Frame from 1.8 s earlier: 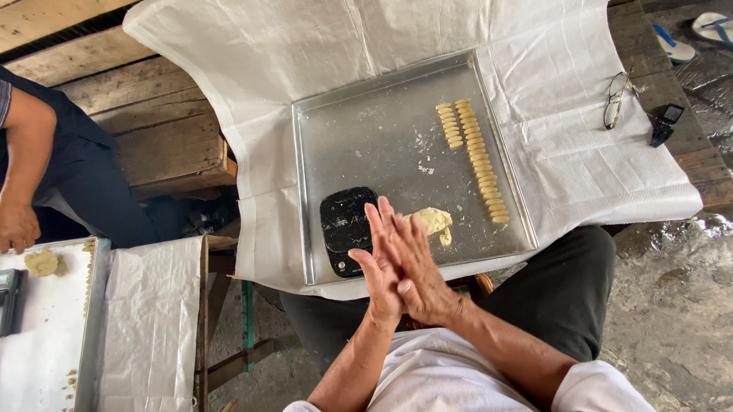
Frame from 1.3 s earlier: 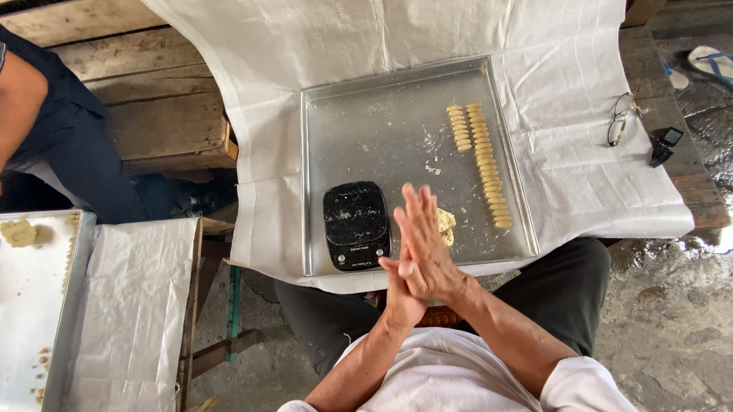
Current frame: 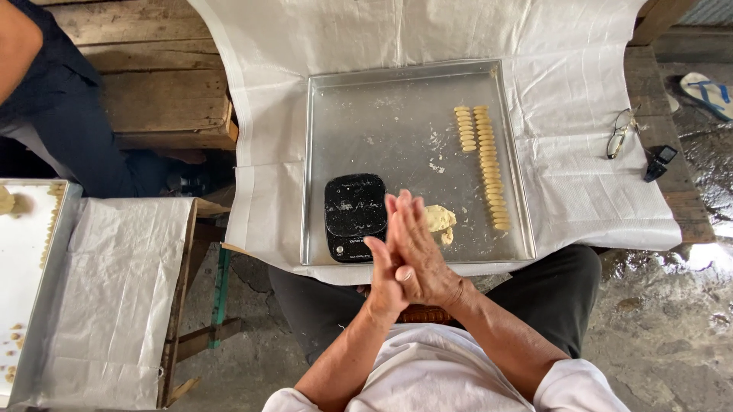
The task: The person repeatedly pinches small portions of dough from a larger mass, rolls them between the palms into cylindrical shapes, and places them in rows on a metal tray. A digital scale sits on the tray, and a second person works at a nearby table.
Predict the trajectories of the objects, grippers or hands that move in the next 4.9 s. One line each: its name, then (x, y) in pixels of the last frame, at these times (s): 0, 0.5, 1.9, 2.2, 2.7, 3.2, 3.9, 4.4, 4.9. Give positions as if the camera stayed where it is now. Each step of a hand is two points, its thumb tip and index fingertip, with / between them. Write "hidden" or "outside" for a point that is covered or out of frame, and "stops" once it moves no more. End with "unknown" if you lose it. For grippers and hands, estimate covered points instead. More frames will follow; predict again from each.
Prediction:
left hand: (370, 239)/(395, 192) (404, 210)/(414, 183) (355, 248)/(380, 195) (385, 248)/(399, 202) (377, 249)/(401, 199) (392, 241)/(414, 203) (373, 230)/(390, 189) (350, 232)/(372, 189) (353, 240)/(376, 194)
right hand: (404, 276)/(397, 213) (434, 293)/(418, 220) (412, 274)/(408, 211) (419, 294)/(411, 219) (428, 270)/(418, 201) (429, 265)/(412, 203) (395, 278)/(379, 220) (387, 293)/(374, 233) (396, 264)/(385, 202)

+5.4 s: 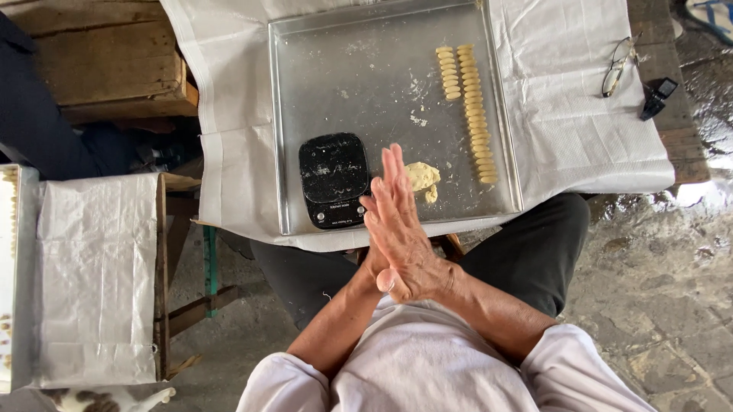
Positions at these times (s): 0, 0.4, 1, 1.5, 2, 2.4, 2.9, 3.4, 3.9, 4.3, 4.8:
small tapered dough roll: hidden hidden hidden hidden hidden hidden hidden hidden (388, 212) (368, 197) (374, 195)
left hand: (382, 199)/(394, 162) (336, 222)/(360, 158) (343, 218)/(366, 165) (345, 209)/(369, 165) (341, 185)/(366, 148) (358, 195)/(404, 164) (348, 216)/(381, 163) (345, 198)/(373, 158) (346, 175)/(389, 148) (335, 160)/(366, 127) (378, 172)/(371, 136)
right hand: (385, 272)/(366, 198) (394, 255)/(384, 188) (384, 239)/(371, 172) (367, 286)/(339, 225) (355, 296)/(326, 232) (369, 205)/(359, 145) (359, 239)/(340, 184) (356, 257)/(336, 201) (391, 186)/(375, 137) (388, 201)/(390, 184) (377, 205)/(381, 193)

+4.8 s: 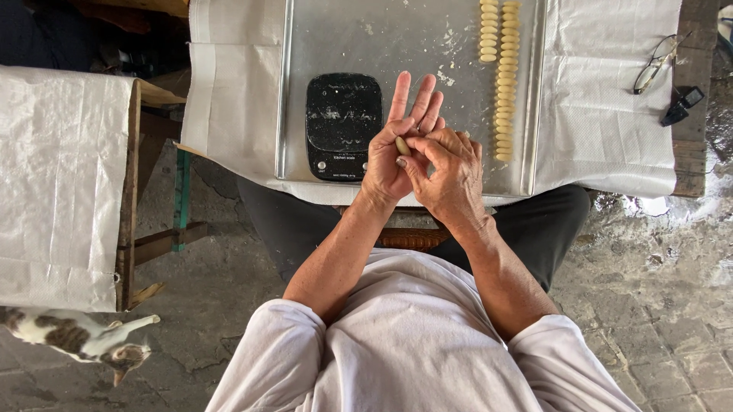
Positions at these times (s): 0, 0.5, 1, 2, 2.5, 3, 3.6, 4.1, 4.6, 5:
small tapered dough roll: (403, 145) (461, 102) (479, 77) (486, 76) stops
small pinched dough portion: hidden hidden hidden hidden hidden hidden hidden (364, 141) (340, 132) (340, 132)
small ragged dough scrap: (454, 163) (454, 163) (454, 163) (454, 163) (454, 154) (454, 161) (454, 169) (444, 176) (441, 173) (424, 175)
left hand: (412, 120)/(407, 76) (385, 155)/(393, 124) (404, 210)/(408, 186) (415, 188)/(418, 165) (419, 180)/(423, 152) (419, 182)/(423, 154) (429, 177)/(430, 152) (364, 141)/(362, 141) (326, 140)/(332, 130) (422, 185)/(422, 165)
right hand: (401, 158)/(408, 145) (463, 109)/(464, 103) (481, 80)/(487, 76) (454, 140)/(451, 139) (438, 155)/(438, 144) (440, 150)/(437, 148) (452, 162)/(456, 158) (451, 166)/(447, 163) (437, 177)/(443, 172) (427, 181)/(425, 170)

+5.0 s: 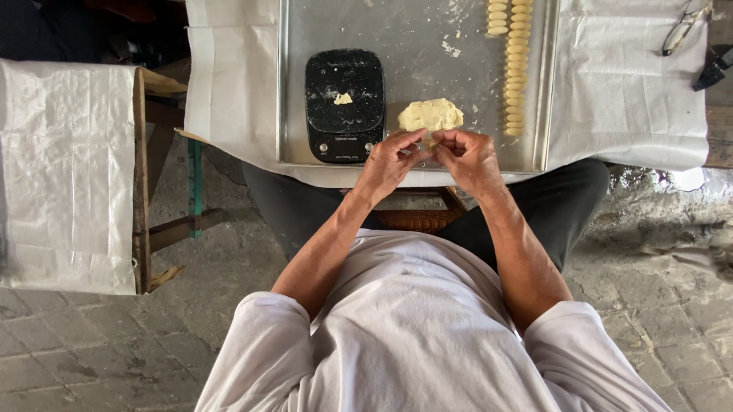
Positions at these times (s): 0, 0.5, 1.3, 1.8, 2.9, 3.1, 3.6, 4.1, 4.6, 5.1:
small pinched dough portion: (342, 100) (342, 100) (352, 101) (341, 99) hidden hidden hidden (414, 160) (412, 165) (407, 160)
small ragged dough scrap: (429, 140) (427, 146) (423, 156) stops
left hand: (429, 152)/(428, 129) (422, 144)/(422, 135) (356, 100)/(358, 105) (321, 96)/(327, 84) (414, 154)/(412, 149) (416, 159)/(416, 145) (408, 160)/(411, 155) (411, 159)/(413, 153) (408, 162)/(417, 168) (402, 161)/(410, 155)
right hand: (434, 146)/(431, 135) (448, 135)/(445, 124) (434, 133)/(436, 131) (444, 132)/(443, 132) (412, 151)/(408, 142) (411, 155)/(417, 138) (409, 156)/(412, 158) (417, 160)/(418, 148) (406, 172)/(408, 149) (414, 159)/(411, 160)

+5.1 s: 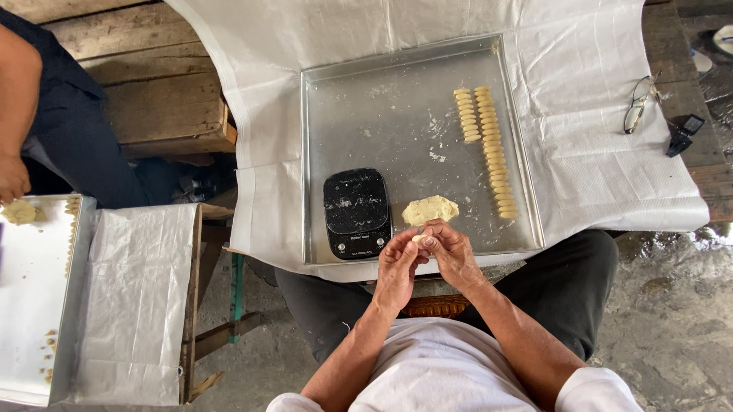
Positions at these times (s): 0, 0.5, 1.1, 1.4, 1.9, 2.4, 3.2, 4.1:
small pinched dough portion: (418, 238) (413, 242) (423, 243) (421, 250) (427, 249) (423, 251) (418, 258) (419, 247)
left hand: (412, 239)/(419, 234) (408, 235)/(417, 249) (420, 237)/(425, 240) (416, 236)/(422, 252) (422, 238)/(430, 250) (419, 237)/(428, 250) (415, 243)/(423, 255) (416, 243)/(415, 245)
right hand: (423, 237)/(420, 238) (411, 244)/(413, 232) (423, 246)/(425, 252) (417, 253)/(421, 230) (426, 247)/(426, 239) (422, 253)/(422, 246) (420, 253)/(422, 248) (419, 246)/(416, 246)

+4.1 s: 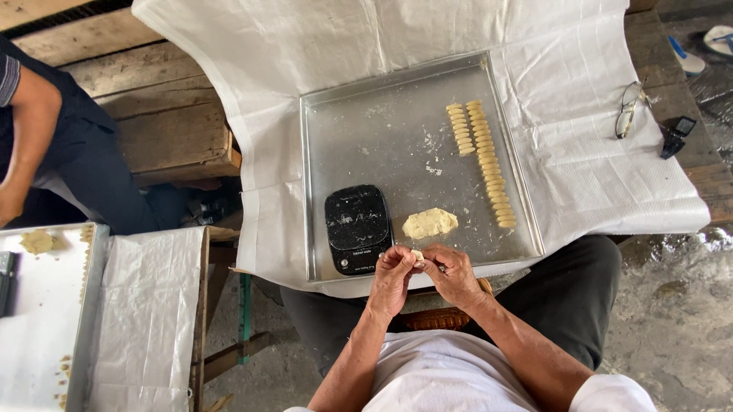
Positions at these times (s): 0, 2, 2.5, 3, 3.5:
left hand: (413, 253)/(413, 256) (406, 235)/(404, 206) (354, 228)/(363, 185) (363, 249)/(369, 203) (403, 224)/(406, 184)
right hand: (416, 257)/(413, 256) (408, 247)/(396, 207) (399, 277)/(387, 221) (405, 260)/(389, 194) (425, 288)/(405, 215)

